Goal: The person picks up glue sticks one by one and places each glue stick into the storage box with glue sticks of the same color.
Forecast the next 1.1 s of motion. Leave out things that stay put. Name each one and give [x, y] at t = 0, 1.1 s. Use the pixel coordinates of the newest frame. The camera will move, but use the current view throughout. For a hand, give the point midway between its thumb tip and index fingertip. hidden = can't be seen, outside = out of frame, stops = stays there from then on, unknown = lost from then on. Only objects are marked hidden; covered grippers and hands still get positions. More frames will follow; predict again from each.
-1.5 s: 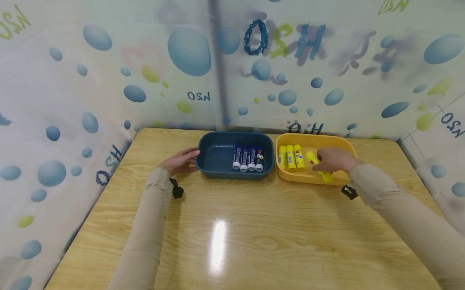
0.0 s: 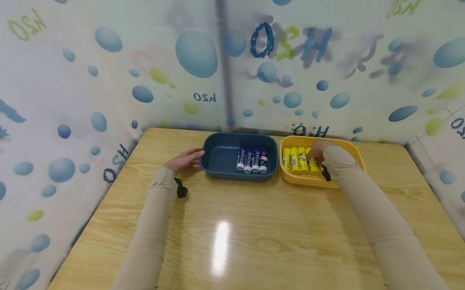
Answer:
right hand: [306, 160] [309, 170]

